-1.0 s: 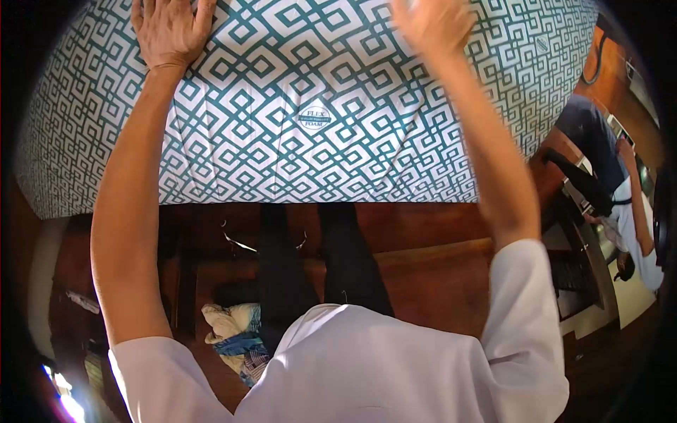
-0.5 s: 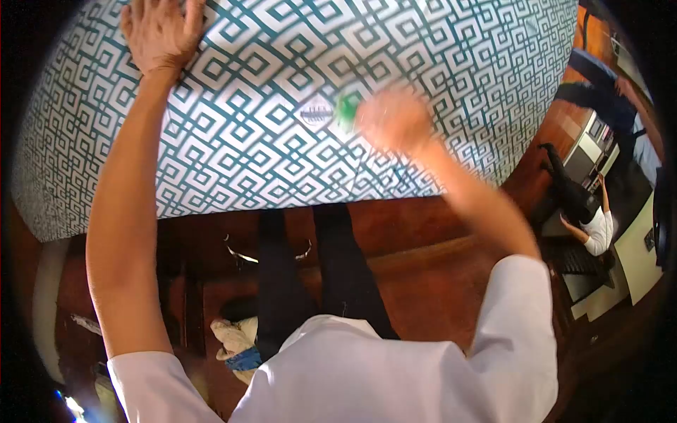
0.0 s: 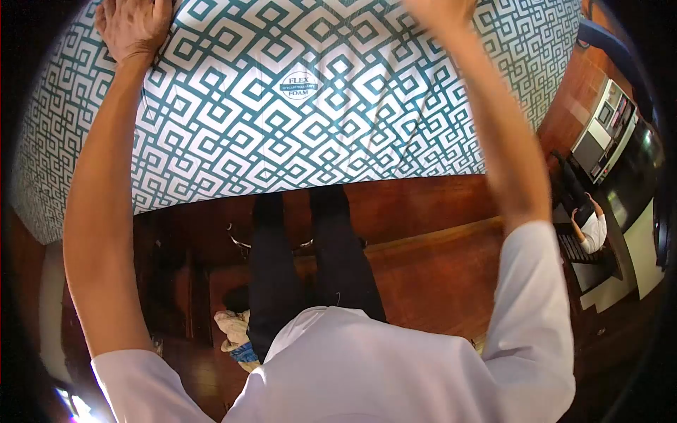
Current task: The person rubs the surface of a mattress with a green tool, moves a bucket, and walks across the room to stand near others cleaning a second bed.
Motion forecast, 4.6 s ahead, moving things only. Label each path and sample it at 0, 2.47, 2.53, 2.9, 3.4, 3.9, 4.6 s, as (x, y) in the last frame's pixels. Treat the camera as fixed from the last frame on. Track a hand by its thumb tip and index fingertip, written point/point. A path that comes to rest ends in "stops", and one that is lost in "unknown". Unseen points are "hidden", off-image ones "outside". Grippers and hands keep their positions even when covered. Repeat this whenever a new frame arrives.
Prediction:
green scrubber with pink string: hidden hidden outside (416, 168) hidden hidden (469, 78)

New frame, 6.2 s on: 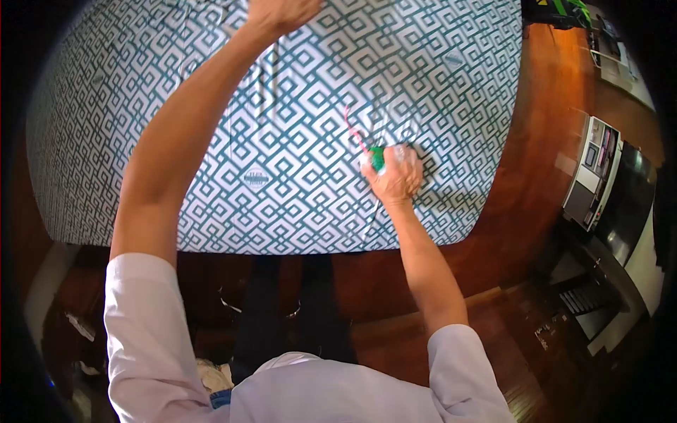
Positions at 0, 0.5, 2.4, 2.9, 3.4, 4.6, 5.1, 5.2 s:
green scrubber with pink string: (382, 159) hidden hidden (380, 212) (394, 184) hidden hidden hidden

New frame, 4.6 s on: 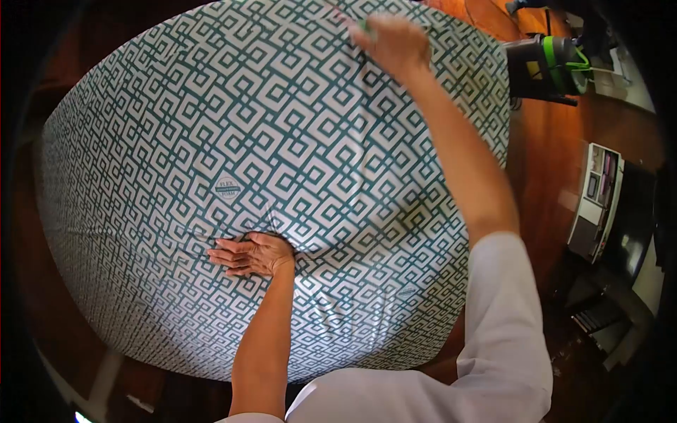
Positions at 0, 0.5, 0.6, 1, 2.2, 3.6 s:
green scrubber with pink string: (372, 30) (373, 44) hidden hidden (385, 176) hidden
right hand: (354, 31)/(377, 31) (359, 51)/(381, 50) (359, 13)/(381, 16) (360, 92)/(381, 87) (370, 184)/(389, 181) (372, 173)/(389, 163)

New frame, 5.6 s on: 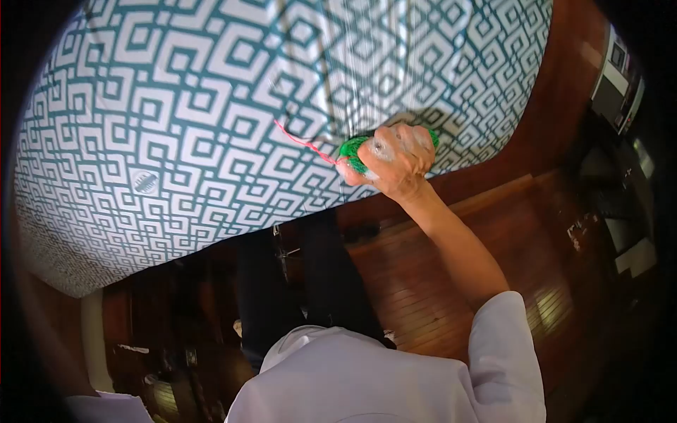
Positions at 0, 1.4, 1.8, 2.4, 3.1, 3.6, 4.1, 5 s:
green scrubber with pink string: hidden hidden (409, 161) (418, 132) (426, 98) hidden (378, 10) (356, 161)

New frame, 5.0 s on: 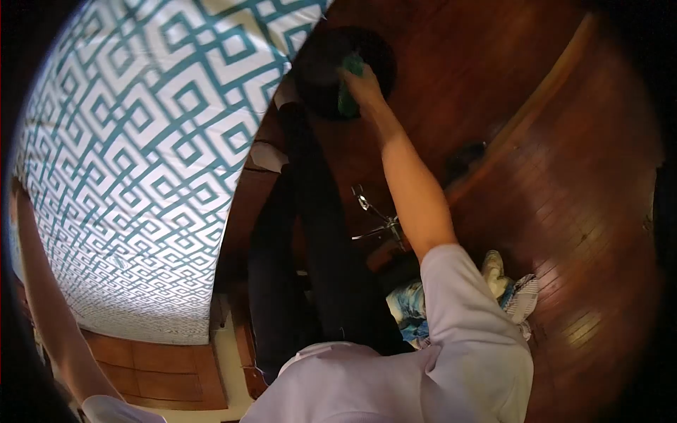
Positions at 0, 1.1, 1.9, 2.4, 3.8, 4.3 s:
green scrubber with pink string: (350, 85) hidden (365, 92) (386, 133) hidden hidden
right hand: (341, 69)/(346, 64) (331, 74)/(339, 68) (358, 72)/(361, 72) (399, 104)/(369, 105) unknown

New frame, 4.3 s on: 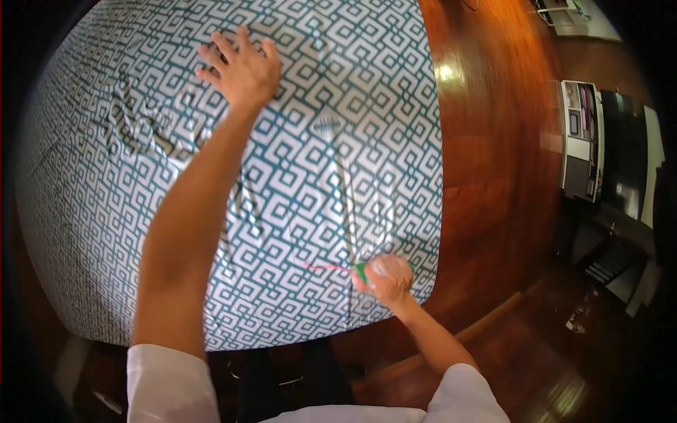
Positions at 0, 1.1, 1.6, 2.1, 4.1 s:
green scrubber with pink string: (368, 272) (378, 205) outside hidden hidden
left hand: (264, 41)/(238, 24) (271, 40)/(248, 23) (279, 30)/(266, 6) unknown
right hand: (354, 270)/(371, 270) (360, 193)/(379, 197) outside unknown

